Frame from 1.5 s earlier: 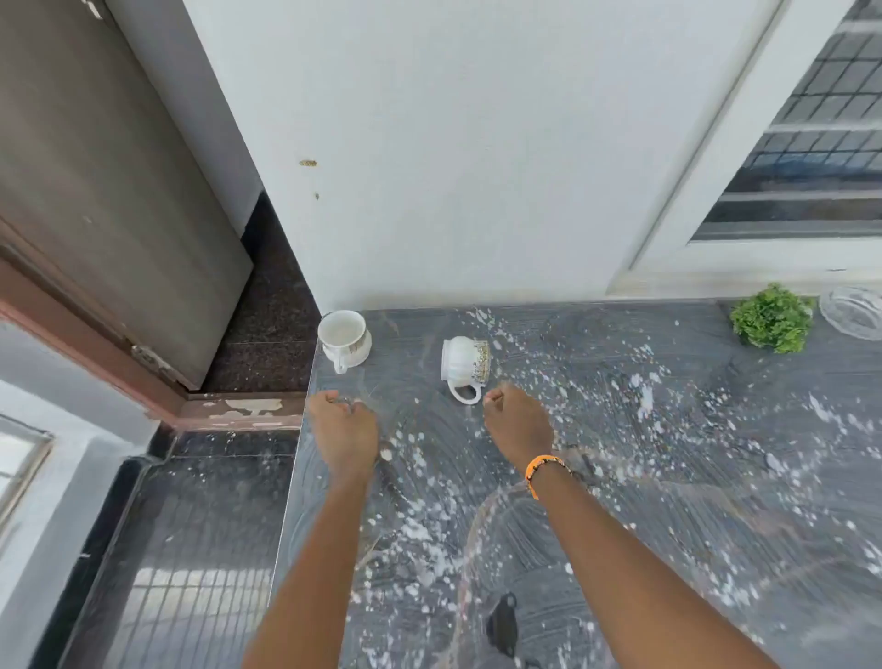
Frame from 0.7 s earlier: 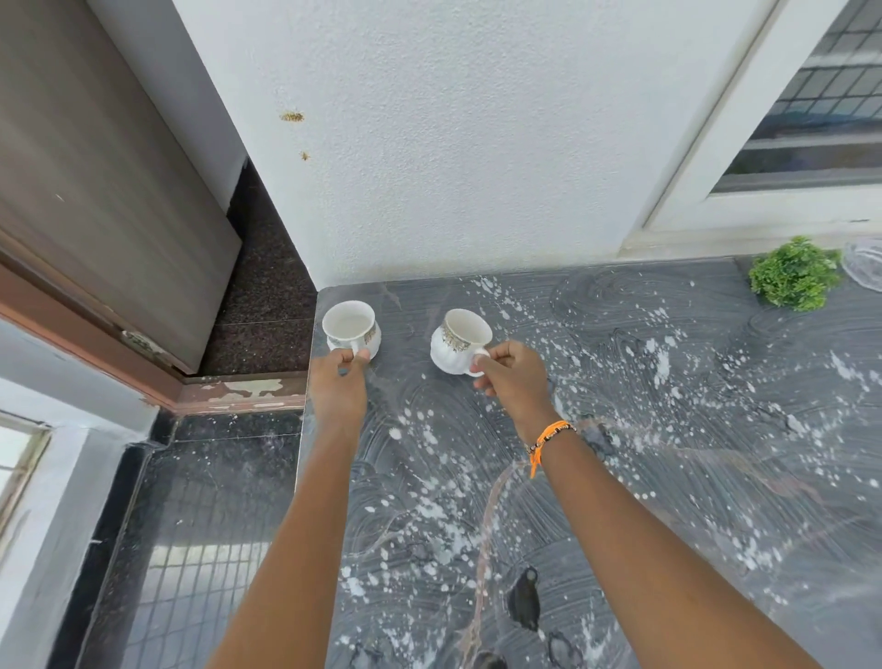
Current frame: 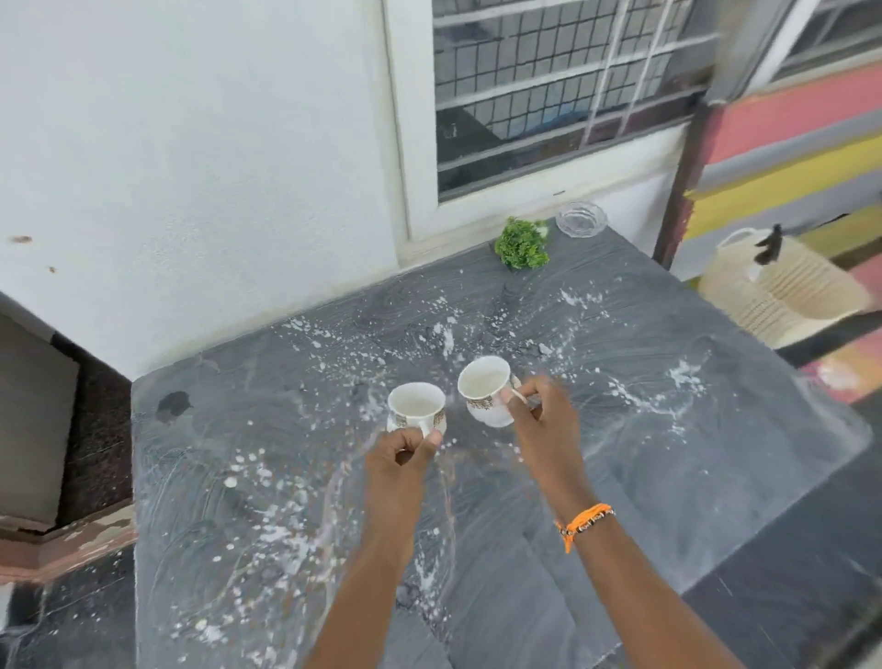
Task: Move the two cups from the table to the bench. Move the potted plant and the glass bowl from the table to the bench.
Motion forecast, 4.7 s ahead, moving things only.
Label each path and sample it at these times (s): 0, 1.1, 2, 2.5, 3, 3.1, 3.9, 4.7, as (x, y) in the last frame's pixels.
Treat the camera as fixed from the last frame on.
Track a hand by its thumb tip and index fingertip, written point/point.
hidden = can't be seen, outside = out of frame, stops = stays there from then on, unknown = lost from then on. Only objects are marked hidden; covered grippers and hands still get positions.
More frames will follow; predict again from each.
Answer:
white teacup with gold pattern: (416, 411) outside (849, 366) (836, 368) (831, 385) stops
white teacup with gold pattern: (488, 389) outside outside (853, 368) stops
left hand: (435, 431)/(426, 459) outside (860, 372)/(844, 378) (850, 389)/(853, 388) (847, 405)/(846, 407) (848, 403)/(834, 406) (758, 342)/(771, 329) (542, 232)/(519, 259)
right hand: (504, 394)/(517, 407) outside outside (868, 391)/outside (873, 390)/(880, 388) (879, 389)/outside (760, 321)/(760, 328) (597, 246)/(589, 226)

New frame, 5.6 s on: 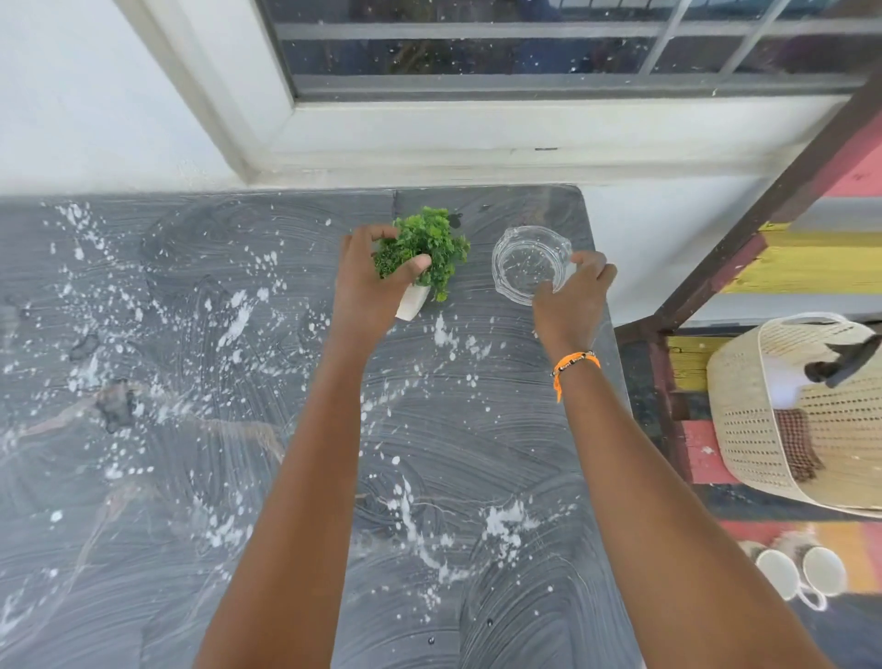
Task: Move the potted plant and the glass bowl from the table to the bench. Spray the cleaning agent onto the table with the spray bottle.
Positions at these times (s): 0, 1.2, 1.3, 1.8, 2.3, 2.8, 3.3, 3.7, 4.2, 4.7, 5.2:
small green plant in white pot: (419, 259) (858, 455) outside outside outside outside outside stops
clear glass bowl: (532, 265) (851, 491) outside outside (875, 550) outside outside stops
white spray bottle with black trigger: (806, 375) (806, 375) (806, 375) (806, 375) (806, 375) (806, 375) (806, 375) (791, 384) outside outside outside
left hand: (427, 259)/(399, 234) (850, 503)/(820, 449) outside outside outside outside/(872, 532) outside (839, 491)/(862, 482) (851, 529)/outside outside outside
right hand: (551, 286)/(569, 259) outside outside outside outside outside (878, 422)/(862, 401) (813, 379)/(808, 369) outside outside outside

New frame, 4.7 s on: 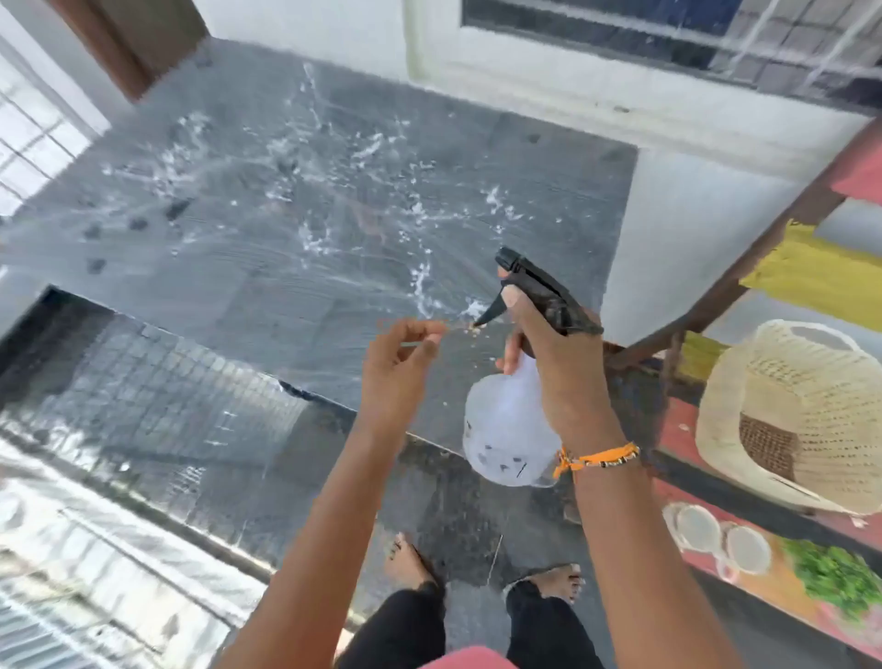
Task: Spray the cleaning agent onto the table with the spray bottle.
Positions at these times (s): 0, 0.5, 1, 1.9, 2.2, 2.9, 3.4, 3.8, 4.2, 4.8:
white spray bottle with black trigger: (517, 400) (275, 318) (219, 196) (219, 200) (253, 232) (410, 304) (283, 325) (125, 360) (165, 401) (272, 478)
left hand: (437, 334)/(447, 330) (180, 286)/(184, 282) (143, 180)/(154, 182) (200, 164)/(209, 170) (234, 185)/(245, 190) (314, 261)/(323, 259) (235, 279)/(237, 248) (90, 335)/(77, 305) (133, 349)/(147, 306) (227, 402)/(253, 360)
right hand: (503, 292)/(493, 309) (205, 232)/(210, 231) (145, 123)/(167, 142) (232, 110)/(212, 124) (277, 141)/(260, 152) (472, 232)/(455, 229) (282, 230)/(267, 235) (90, 257)/(88, 273) (172, 297)/(159, 314) (306, 378)/(302, 397)

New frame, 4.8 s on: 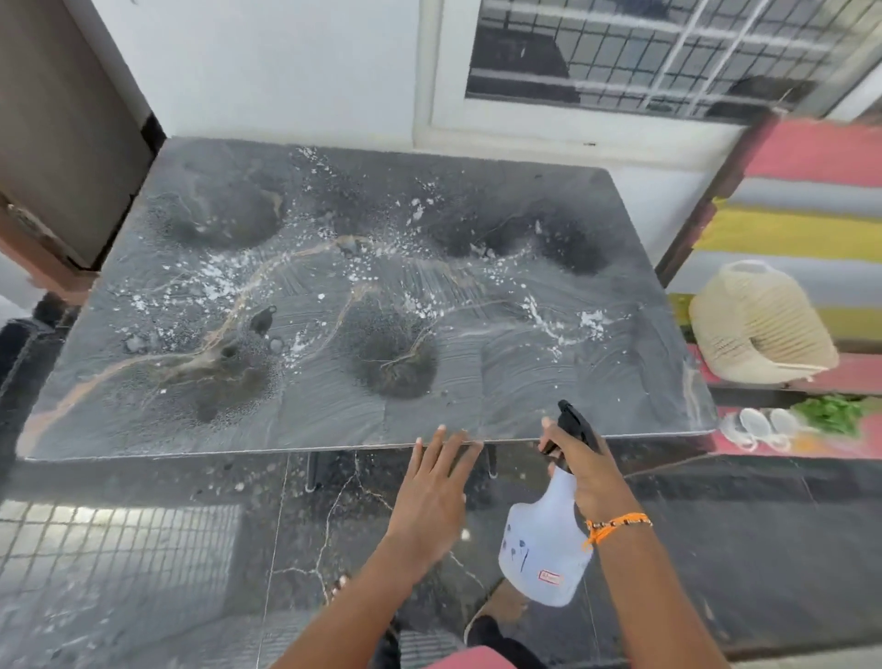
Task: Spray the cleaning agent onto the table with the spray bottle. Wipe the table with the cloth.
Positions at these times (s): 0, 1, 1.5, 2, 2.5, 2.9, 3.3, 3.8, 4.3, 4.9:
white spray bottle with black trigger: (550, 527) (859, 405) (839, 305) (759, 299) (751, 305) (751, 305) (751, 305) (751, 305) hidden hidden
red checkered cloth: (754, 344) (754, 344) (754, 344) (754, 344) (754, 344) (755, 344) (798, 282) (715, 338) (518, 395) (322, 242)
left hand: (459, 484)/(474, 431) (789, 401)/(808, 384) (806, 331)/(810, 316) (775, 319)/(770, 310) (780, 317)/(778, 309) (783, 328)/(783, 323) (803, 282)/(790, 304) (693, 322)/(695, 324) (490, 408)/(508, 406) (290, 312)/(282, 307)
right hand: (538, 423)/(545, 441) outside/(878, 357) (848, 285)/(851, 288) (771, 300)/(764, 292) (767, 341)/(752, 329) (760, 345)/(763, 344) (806, 304)/(804, 298) (712, 313)/(698, 316) (511, 371)/(495, 363) (310, 232)/(319, 244)

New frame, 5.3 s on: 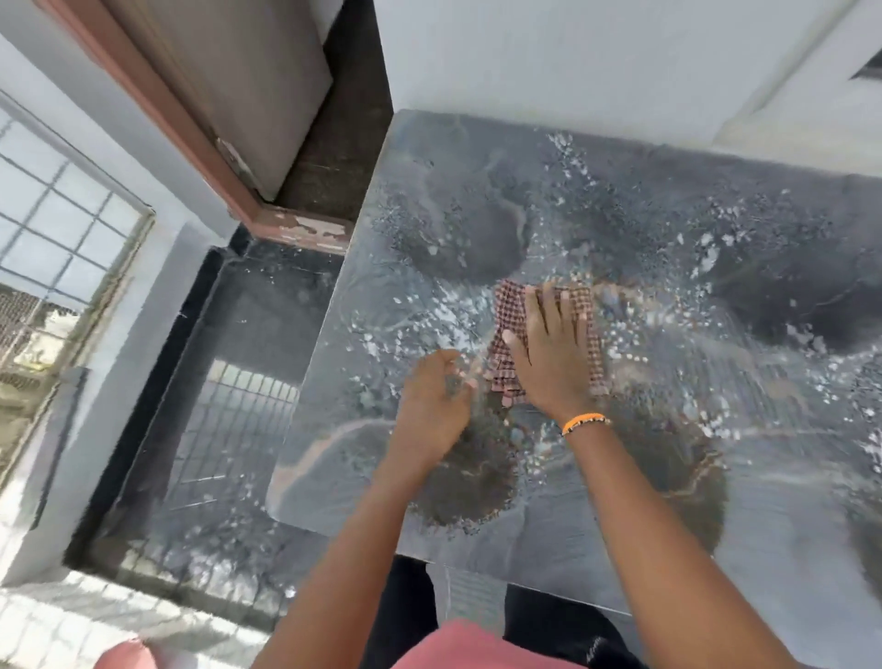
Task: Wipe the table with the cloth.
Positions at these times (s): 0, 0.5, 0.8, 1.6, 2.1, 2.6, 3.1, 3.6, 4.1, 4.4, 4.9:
red checkered cloth: (546, 341) (360, 313) (432, 248) (415, 184) (478, 218) (441, 140) (613, 173) (514, 172) (648, 179) (721, 230) (513, 243)
left hand: (467, 380)/(460, 354) (302, 346)/(313, 314) (339, 323)/(336, 286) (364, 283)/(350, 242) (393, 270)/(372, 230) (427, 275)/(399, 223) (487, 297)/(453, 231) (487, 300)/(455, 233) (521, 314)/(488, 238) (520, 317)/(487, 239) (505, 364)/(466, 292)
right hand: (512, 330)/(531, 291) (320, 330)/(323, 290) (402, 252)/(410, 219) (389, 199)/(387, 174) (442, 230)/(452, 193) (412, 145)/(413, 115) (587, 170)/(601, 140) (478, 176)/(489, 142) (613, 181)/(621, 149) (682, 223)/(711, 200) (479, 266)/(481, 220)

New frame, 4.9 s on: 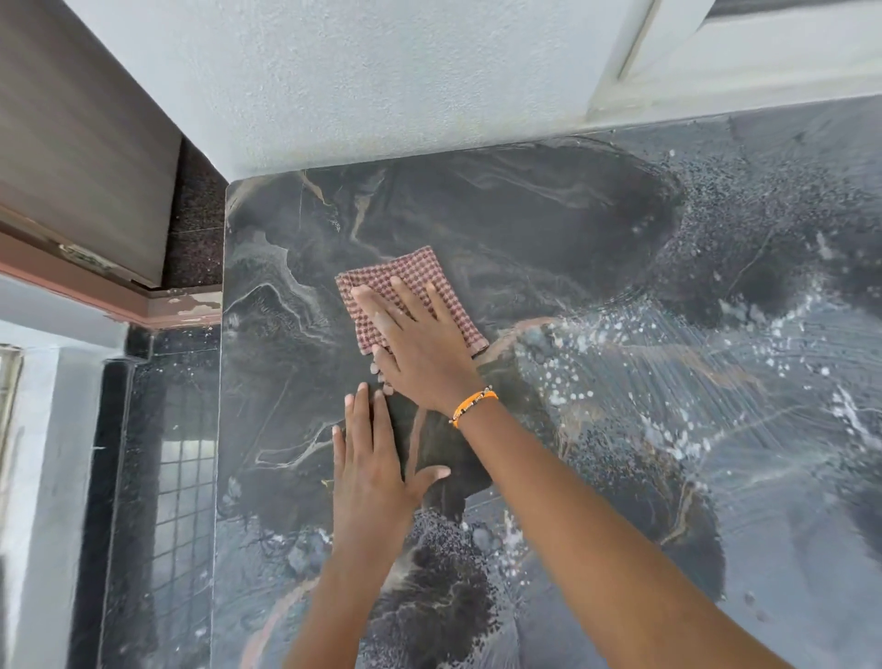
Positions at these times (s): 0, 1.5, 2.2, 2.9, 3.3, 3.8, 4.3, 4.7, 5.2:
red checkered cloth: (409, 312) (650, 452) (637, 430) (679, 394) (852, 307) (667, 311) (854, 243) (653, 216) (775, 202)
left hand: (446, 458)/(375, 387) (367, 506)/(353, 437) (541, 464)/(518, 403) (627, 397)/(596, 363) (681, 400)/(630, 341) (623, 372)/(616, 329) (677, 335)/(620, 269) (666, 319)/(608, 258) (645, 303)/(570, 237)
right hand: (381, 346)/(365, 293) (597, 448)/(636, 403) (607, 465)/(586, 412) (636, 420)/(632, 365) (805, 322)/(806, 272) (638, 347)/(618, 301) (805, 252)/(814, 207) (609, 235)/(606, 194) (728, 195)/(752, 154)

